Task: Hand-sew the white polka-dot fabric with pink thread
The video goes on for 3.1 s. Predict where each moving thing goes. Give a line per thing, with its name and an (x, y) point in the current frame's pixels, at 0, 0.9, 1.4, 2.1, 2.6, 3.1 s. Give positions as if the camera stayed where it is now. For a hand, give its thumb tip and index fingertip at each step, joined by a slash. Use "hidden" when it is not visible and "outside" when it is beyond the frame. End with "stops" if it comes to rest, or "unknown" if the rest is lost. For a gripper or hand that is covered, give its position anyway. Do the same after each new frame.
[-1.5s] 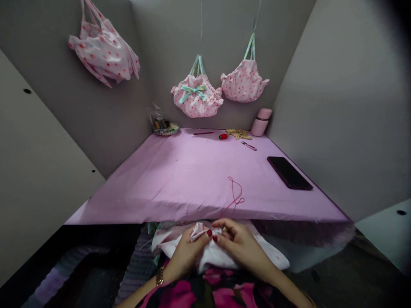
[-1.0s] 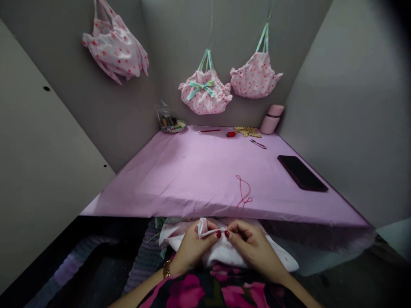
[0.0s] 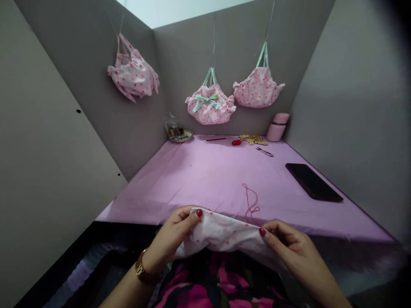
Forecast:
white polka-dot fabric: (225, 234) (232, 249) (230, 251) (235, 255) (237, 253) (233, 254)
left hand: (203, 213)/(206, 222) (220, 234)/(218, 235) (225, 232)/(221, 242) (235, 245)/(234, 250) (230, 241)/(232, 244) (230, 242)/(234, 243)
right hand: (261, 230)/(262, 239) (256, 241)/(258, 255) (247, 247)/(251, 261) (246, 250)/(246, 261) (250, 239)/(245, 244) (244, 249)/(232, 249)

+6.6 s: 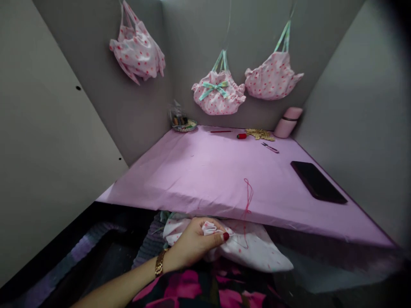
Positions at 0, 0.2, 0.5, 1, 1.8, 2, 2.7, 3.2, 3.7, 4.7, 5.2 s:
white polka-dot fabric: (236, 245) (240, 246) (238, 245) (233, 245) (228, 245) (227, 245) (226, 247) (226, 248) (226, 248) (226, 249) (226, 251)
sewing needle: hidden hidden hidden (243, 229) (233, 235) (230, 235) (228, 236) stops
left hand: (230, 236)/(227, 237) (230, 235)/(227, 238) (230, 234)/(226, 238) (227, 233)/(224, 236) (224, 232)/(224, 237) (225, 234)/(226, 238) (224, 235)/(226, 238) (224, 236)/(227, 238) (225, 236)/(227, 242) (224, 237)/(223, 241) (226, 241)/(225, 246)

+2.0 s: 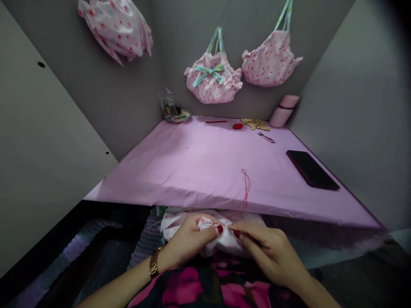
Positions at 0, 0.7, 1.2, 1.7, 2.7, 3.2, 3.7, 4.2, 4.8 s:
white polka-dot fabric: (227, 240) (225, 241) (226, 242) (225, 243) (225, 244) (226, 246) (225, 244) (224, 247) (224, 250)
left hand: (224, 229)/(225, 232) (223, 230)/(225, 232) (224, 231)/(226, 232) (224, 230)/(226, 236) (223, 231)/(222, 235) (225, 236)/(224, 240) (223, 231)/(222, 235) (224, 234)/(225, 238) (227, 240)/(223, 243)
right hand: (243, 232)/(229, 230) (240, 237)/(226, 237) (239, 236)/(224, 234) (233, 236)/(222, 222) (234, 235)/(229, 245) (233, 235)/(228, 244) (235, 235)/(229, 243) (232, 238)/(228, 246) (230, 242)/(226, 251)

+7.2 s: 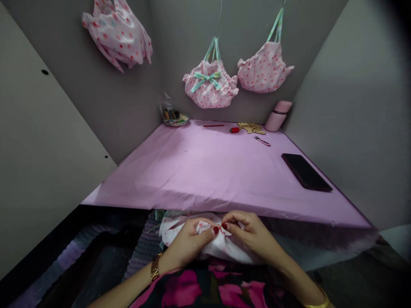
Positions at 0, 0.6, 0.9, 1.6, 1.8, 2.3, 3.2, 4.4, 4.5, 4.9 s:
pink thread: (223, 225) (276, 203) (273, 203) (254, 203) stops
sewing needle: hidden hidden hidden (227, 227) (226, 227) (222, 230) (221, 230) (223, 234) stops
right hand: (226, 223)/(222, 229) (305, 187)/(312, 188) (286, 191)/(288, 185) (233, 225)/(236, 234) (236, 224)/(233, 232) (231, 235)/(217, 233) (228, 235)/(218, 238) (227, 236)/(225, 244) stops

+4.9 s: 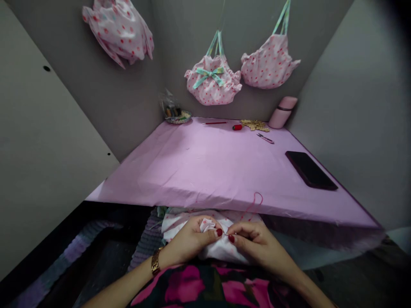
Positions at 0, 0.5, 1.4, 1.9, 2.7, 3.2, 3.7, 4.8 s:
pink thread: (256, 202) (256, 201) (239, 218) (231, 226) (238, 218) (262, 201) (259, 200) (257, 205)
sewing needle: (226, 234) hidden hidden hidden hidden (318, 180) hidden (225, 228)
left hand: (223, 232)/(220, 234) (223, 229)/(220, 231) (220, 227)/(219, 232) (221, 227)/(219, 230) (225, 231)/(224, 236) (224, 232)/(225, 236) (223, 230)/(224, 233) (217, 226)/(216, 226)
right hand: (228, 235)/(227, 242) (227, 230)/(221, 223) unknown

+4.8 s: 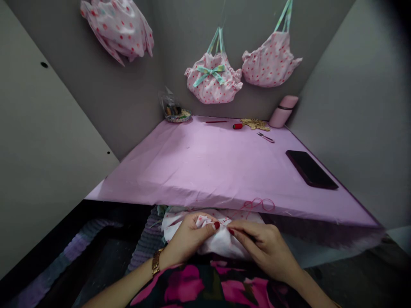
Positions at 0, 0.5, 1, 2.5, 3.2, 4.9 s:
white polka-dot fabric: (222, 240) (222, 240) (222, 241) (223, 242) (223, 242) (232, 238)
pink thread: (258, 204) (258, 205) (258, 204) (258, 205) (258, 205) (236, 234)
left hand: (218, 225)/(217, 225) (219, 226)/(219, 227) (220, 227)/(221, 230) (221, 227)/(220, 231) (222, 227)/(220, 231) (227, 234)/(224, 237)
right hand: (235, 232)/(224, 231) (235, 233)/(220, 229) (228, 231)/(221, 231) (230, 230)/(227, 239) (228, 232)/(225, 238) (316, 176)/(304, 175)

